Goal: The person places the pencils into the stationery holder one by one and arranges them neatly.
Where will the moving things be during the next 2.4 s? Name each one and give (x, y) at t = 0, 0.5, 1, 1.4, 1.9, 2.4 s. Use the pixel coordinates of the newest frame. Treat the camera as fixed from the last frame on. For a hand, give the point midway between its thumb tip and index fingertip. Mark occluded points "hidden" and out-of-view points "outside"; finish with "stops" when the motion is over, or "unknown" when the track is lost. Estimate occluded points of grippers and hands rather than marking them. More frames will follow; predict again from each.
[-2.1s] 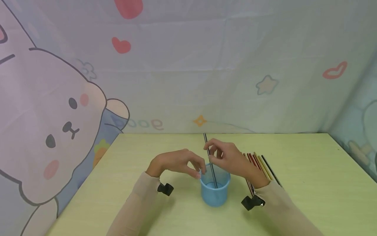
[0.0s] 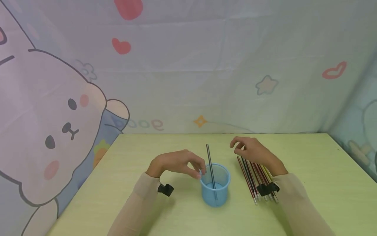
red striped pencil: (247, 180) (247, 180) (246, 182) (244, 185) (237, 178) (232, 165)
right hand: (229, 148) (232, 156) (233, 167) (231, 169) (227, 162) (224, 152)

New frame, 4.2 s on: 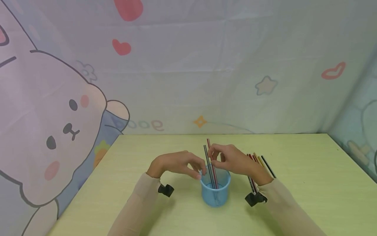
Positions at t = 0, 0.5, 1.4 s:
right hand: (209, 158) (208, 159) (225, 147)

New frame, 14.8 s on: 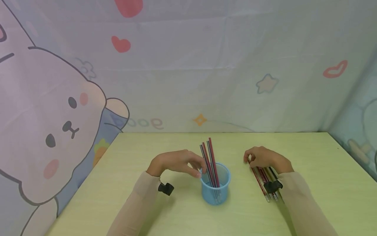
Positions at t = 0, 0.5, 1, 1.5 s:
red striped pencil: (257, 178) (255, 179) (244, 170) (239, 154)
right hand: (243, 163) (242, 165) (231, 155) (230, 141)

